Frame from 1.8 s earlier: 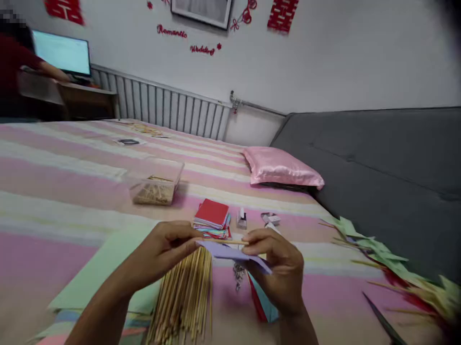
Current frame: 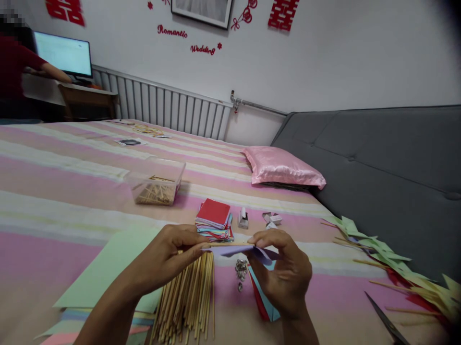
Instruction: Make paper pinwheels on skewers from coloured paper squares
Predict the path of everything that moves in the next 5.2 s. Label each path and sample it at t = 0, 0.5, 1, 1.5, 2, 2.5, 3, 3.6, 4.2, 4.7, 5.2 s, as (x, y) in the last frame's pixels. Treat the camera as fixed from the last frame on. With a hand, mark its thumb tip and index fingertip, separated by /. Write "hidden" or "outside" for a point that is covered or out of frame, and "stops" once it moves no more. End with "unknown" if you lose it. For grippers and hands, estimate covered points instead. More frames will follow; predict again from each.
purple paper pinwheel on a skewer: (238, 251) (238, 227) (237, 220) (238, 215) (236, 221) (235, 214) (238, 220) (240, 215) (252, 225) (254, 227) (233, 204)
left hand: (212, 248)/(220, 254) (211, 237)/(214, 249) (206, 234)/(212, 244) (209, 233)/(216, 241) (205, 235)/(212, 245) (206, 233)/(212, 242) (207, 236)/(213, 246) (211, 235)/(217, 246) (221, 243)/(226, 252) (228, 251)/(234, 259) (224, 236)/(226, 243)
right hand: (249, 251)/(257, 249) (269, 225)/(270, 216) (254, 229)/(257, 224) (249, 230)/(254, 221) (261, 225)/(266, 218) (235, 236)/(240, 228) (260, 223)/(265, 214) (236, 238)/(245, 228) (251, 226)/(250, 222) (255, 226)/(256, 223) (253, 224)/(252, 215)

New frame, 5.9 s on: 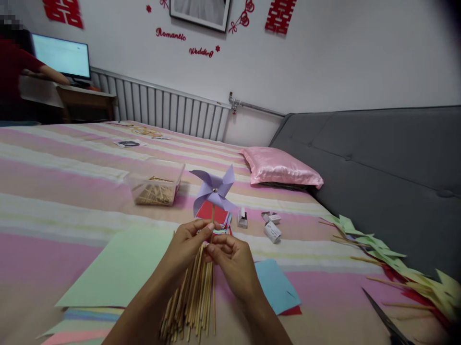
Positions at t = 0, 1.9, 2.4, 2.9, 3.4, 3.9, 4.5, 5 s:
purple paper pinwheel on a skewer: (215, 191) (409, 255) stops
left hand: (221, 225)/(223, 228) outside/(257, 334) unknown
right hand: (205, 244)/(205, 244) (429, 260)/(418, 257) (387, 236)/(379, 235) (384, 243)/(377, 242) outside/(336, 317) outside/(329, 327) outside/(325, 326) outside/(330, 331)

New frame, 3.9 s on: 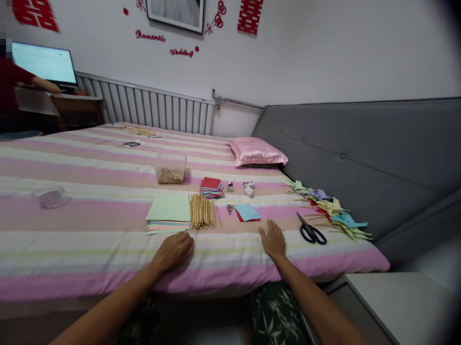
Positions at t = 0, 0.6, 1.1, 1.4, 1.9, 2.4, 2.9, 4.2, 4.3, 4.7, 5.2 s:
light blue paper square: (247, 212) (247, 212) (247, 212) (247, 212) (247, 213) (248, 192) (220, 183) (225, 191) stops
left hand: (192, 245)/(193, 250) (188, 243)/(188, 245) (188, 242)/(189, 242) (189, 241)/(191, 240) (221, 176)/(223, 181) (220, 181)/(223, 187) (209, 170)/(219, 175) (226, 181)/(227, 186) (227, 182)/(228, 187) (229, 183)/(230, 186) (231, 187)/(230, 186)
right hand: (262, 229)/(269, 221) (262, 230)/(268, 222) (263, 230)/(269, 222) (266, 227)/(271, 221) (250, 211)/(256, 209) (249, 189)/(249, 191) (228, 179)/(227, 181) (231, 188)/(233, 191) stops

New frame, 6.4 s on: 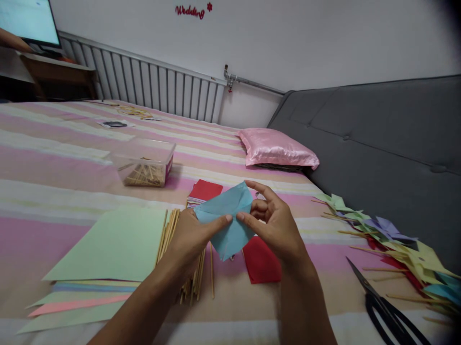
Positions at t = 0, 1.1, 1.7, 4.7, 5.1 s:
light blue paper square: (229, 219) (213, 205) (213, 203) (203, 201) (211, 204)
left hand: (237, 217)/(232, 210) (218, 201)/(215, 200) (219, 202)/(215, 199) (209, 199)/(205, 198) (215, 204)/(212, 202)
right hand: (237, 214)/(244, 183) (223, 226)/(222, 223) (222, 208)/(226, 212) (299, 205)/(289, 186) (221, 206)/(222, 200)

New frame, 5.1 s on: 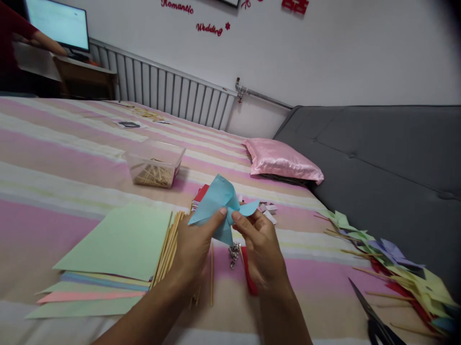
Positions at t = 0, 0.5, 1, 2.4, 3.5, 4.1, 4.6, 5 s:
light blue paper square: (223, 209) (234, 212) (236, 231) (214, 211) (219, 206) (221, 207) (223, 209) (230, 212)
left hand: (226, 209)/(222, 207) (234, 210)/(235, 216) (243, 230)/(241, 226) (216, 205)/(212, 204) (224, 205)/(221, 203) (225, 209)/(223, 203) (226, 209)/(226, 204) (231, 212)/(231, 214)
right hand: (234, 212)/(233, 206) (243, 208)/(243, 215) (238, 224)/(242, 231) (229, 249)/(214, 227) (230, 211)/(228, 216) (230, 211)/(230, 219) (225, 210)/(227, 211) (235, 209)/(236, 216)

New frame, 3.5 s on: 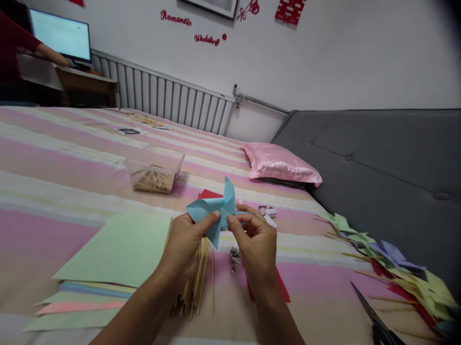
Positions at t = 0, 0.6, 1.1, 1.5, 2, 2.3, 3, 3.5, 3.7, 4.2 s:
light blue paper square: (219, 212) (221, 212) (223, 215) (230, 217) (237, 235) (236, 238) (216, 216) (218, 211) stops
left hand: (225, 211)/(221, 208) (226, 214)/(223, 208) (226, 214)/(226, 209) (232, 218)/(232, 219) (243, 238)/(237, 236) (240, 241)/(228, 245) (217, 213)/(212, 214) (220, 216)/(216, 222) (221, 215)/(219, 221) (223, 215)/(223, 218)
right hand: (230, 216)/(229, 222) (230, 216)/(230, 224) (226, 216)/(227, 217) (235, 214)/(236, 221) (237, 232)/(243, 239) (235, 238)/(238, 240) (222, 243)/(212, 230) (223, 224)/(224, 229) (225, 222)/(229, 229) (228, 219)/(231, 223)

